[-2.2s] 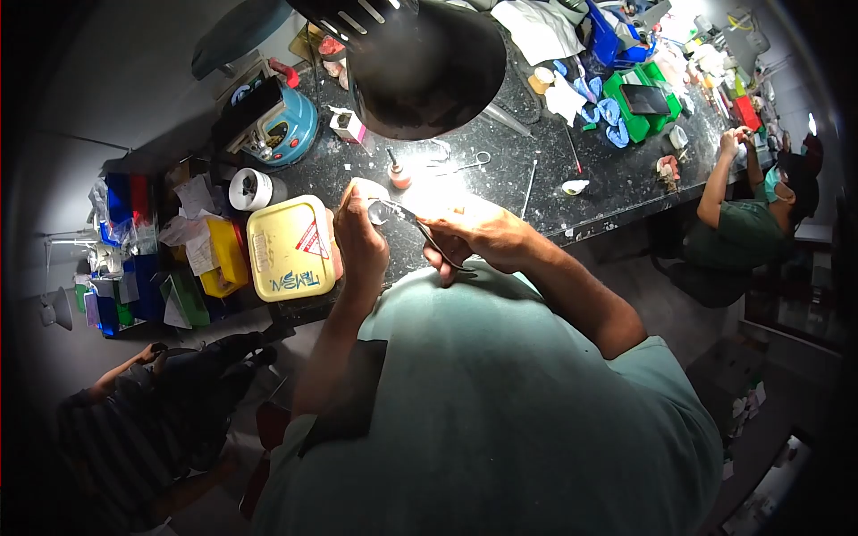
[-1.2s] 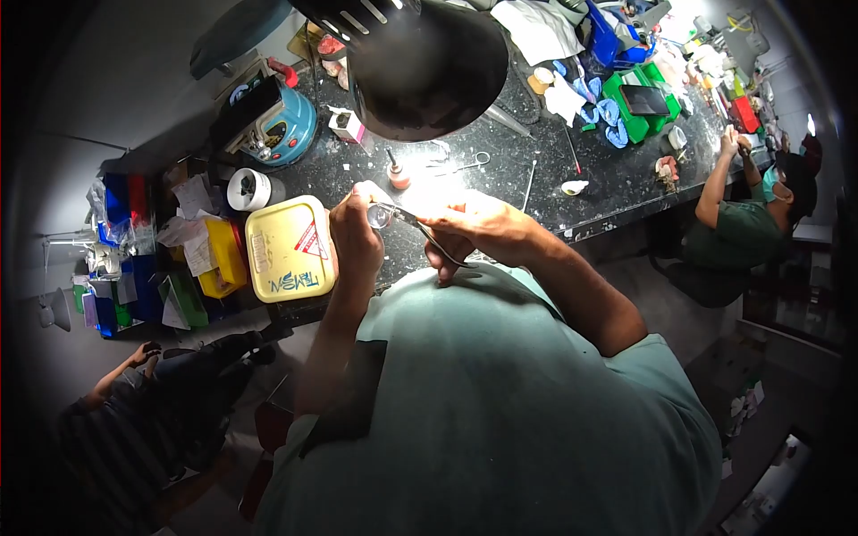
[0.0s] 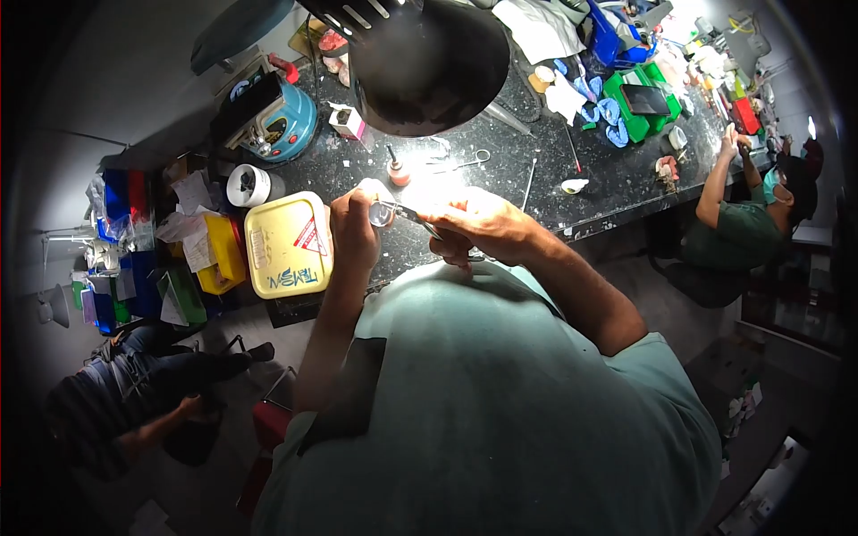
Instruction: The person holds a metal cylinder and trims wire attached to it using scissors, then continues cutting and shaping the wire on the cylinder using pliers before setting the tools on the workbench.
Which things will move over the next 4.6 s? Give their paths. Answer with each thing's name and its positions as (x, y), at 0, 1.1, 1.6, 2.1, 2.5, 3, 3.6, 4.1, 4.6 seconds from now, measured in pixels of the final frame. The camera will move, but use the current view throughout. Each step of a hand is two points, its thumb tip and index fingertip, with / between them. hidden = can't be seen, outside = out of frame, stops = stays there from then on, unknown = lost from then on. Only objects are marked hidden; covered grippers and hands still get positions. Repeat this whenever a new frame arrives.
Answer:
right hand: (425, 213)/(440, 240) (422, 207)/(433, 240) (419, 213)/(436, 245) (421, 218)/(438, 240) (422, 214)/(438, 238) (425, 197)/(433, 224) (422, 207)/(434, 235) (426, 198)/(431, 227) (424, 206)/(437, 235)

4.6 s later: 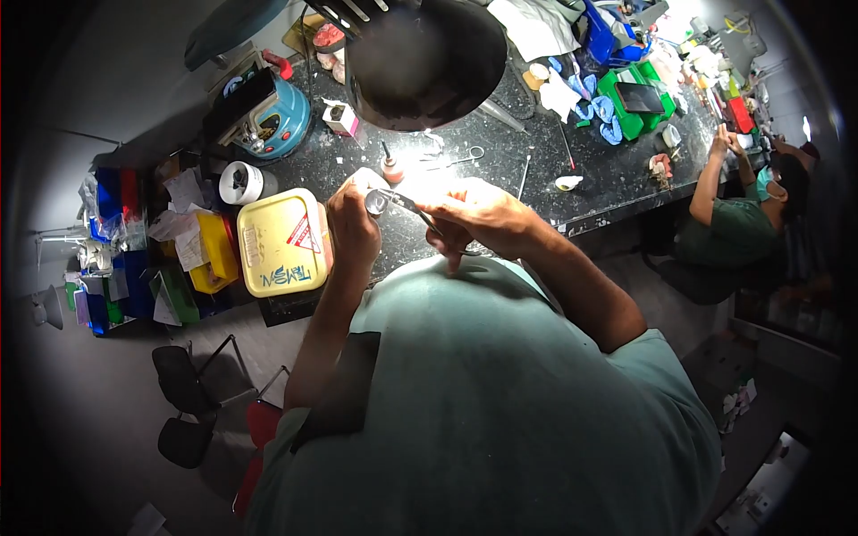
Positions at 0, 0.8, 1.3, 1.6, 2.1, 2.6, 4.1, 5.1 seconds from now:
left hand: (370, 187)/(371, 188) (373, 199)/(369, 192) (355, 186)/(381, 196) (355, 179)/(388, 184) (367, 193)/(354, 169) (367, 195)/(352, 173) (377, 208)/(367, 189) (375, 200)/(378, 188)

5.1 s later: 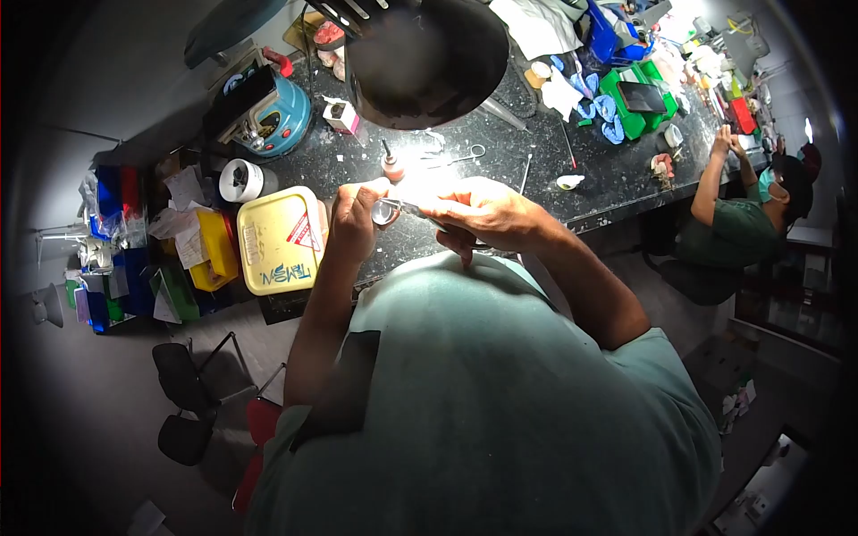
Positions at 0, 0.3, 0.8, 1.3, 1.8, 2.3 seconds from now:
small metal cylinder with wire: (385, 212) (382, 202) (376, 197) (379, 199) (379, 199) (355, 221)
metal pliers: (433, 220) (433, 215) (427, 219) (428, 216) (456, 208) (478, 212)
left hand: (375, 198)/(379, 187) (372, 180)/(392, 186) (369, 192)/(358, 174) (370, 191)/(371, 181) (362, 187)/(393, 187) (367, 216)/(365, 208)
right hand: (423, 207)/(437, 233) (424, 196)/(436, 224) (421, 197)/(432, 229) (420, 203)/(432, 229) (467, 197)/(460, 217) (488, 225)/(493, 211)

